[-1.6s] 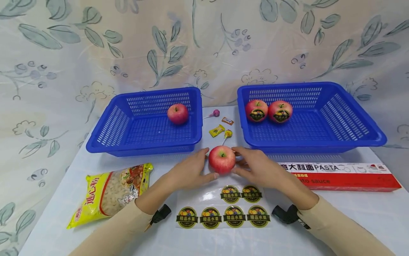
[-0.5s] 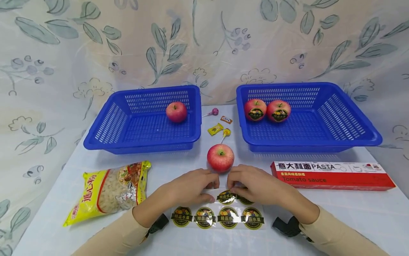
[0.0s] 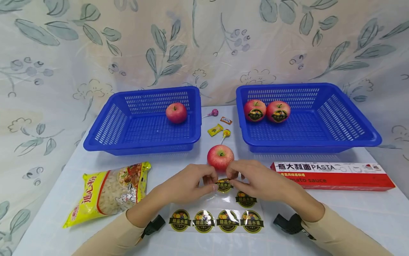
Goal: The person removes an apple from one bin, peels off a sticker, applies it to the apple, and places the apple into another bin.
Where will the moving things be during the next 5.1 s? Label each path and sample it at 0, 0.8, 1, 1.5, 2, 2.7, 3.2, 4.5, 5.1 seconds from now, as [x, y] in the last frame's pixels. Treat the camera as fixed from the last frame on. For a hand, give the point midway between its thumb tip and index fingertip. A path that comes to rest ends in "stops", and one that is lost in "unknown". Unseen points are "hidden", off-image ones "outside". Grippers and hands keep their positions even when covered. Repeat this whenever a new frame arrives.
red apple: [220, 157] [219, 157] [220, 157] [220, 157] [220, 158] [220, 158] [218, 158] [294, 120] [306, 99]
round black and gold sticker: [224, 185] [222, 170] [222, 170] [222, 169] [222, 168] [222, 166] [218, 167] [298, 127] [309, 105]
left hand: [218, 188] [213, 171] [213, 172] [214, 168] [213, 170] [214, 170] [208, 169] [251, 145] [256, 142]
right hand: [232, 182] [229, 168] [229, 166] [227, 162] [225, 163] [223, 160] [223, 159] [297, 119] [309, 98]

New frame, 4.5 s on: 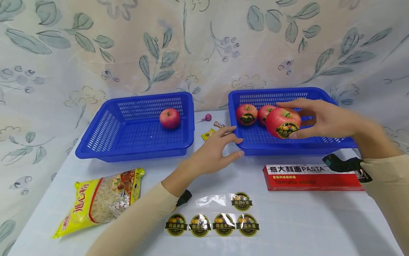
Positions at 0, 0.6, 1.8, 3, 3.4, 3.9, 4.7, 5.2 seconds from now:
red apple: [283, 123] [294, 103] [295, 114] stops
round black and gold sticker: [287, 130] [297, 109] [298, 118] stops
left hand: [243, 149] [247, 145] [241, 144] [173, 103] [172, 106] [172, 115] [170, 110] [178, 122]
right hand: [285, 122] [298, 102] [289, 104] [199, 143] [192, 145] [191, 146] [192, 145] [198, 136]

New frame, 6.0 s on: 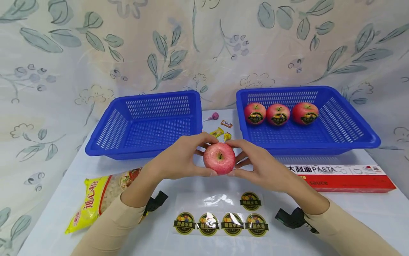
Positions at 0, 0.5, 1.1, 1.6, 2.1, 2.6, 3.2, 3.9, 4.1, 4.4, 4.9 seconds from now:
red apple: [219, 159] [224, 168] [223, 166] stops
round black and gold sticker: [251, 201] [251, 201] [251, 201] [251, 201] [251, 201] [249, 204] [235, 194] [223, 179] [223, 178] [224, 176] [225, 174]
clear sticker sheet: [220, 215] [220, 215] [220, 215] [220, 215] [220, 215] [219, 219] [211, 218] [212, 215] stops
left hand: [219, 161] [222, 169] [213, 167] [227, 201] [232, 206] [236, 203] [230, 200] [219, 182] [217, 177] stops
right hand: [228, 160] [232, 168] [239, 167] [251, 193] [255, 198] [248, 199] [240, 190] [232, 178] [231, 176] [232, 175] [231, 169]

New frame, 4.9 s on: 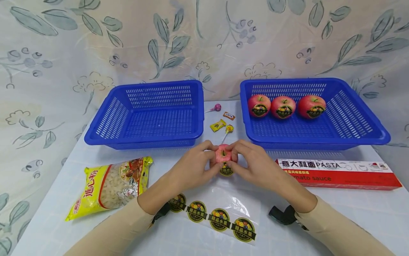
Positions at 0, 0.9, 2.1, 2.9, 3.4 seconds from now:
red apple: [224, 157] [225, 158] [261, 157] [268, 111] [263, 121]
round black and gold sticker: [226, 169] [226, 168] [265, 169] [272, 118] [265, 126]
left hand: [218, 169] [219, 172] [238, 148] [253, 135] [253, 134]
right hand: [232, 163] [228, 160] [265, 159] [271, 112] [265, 119]

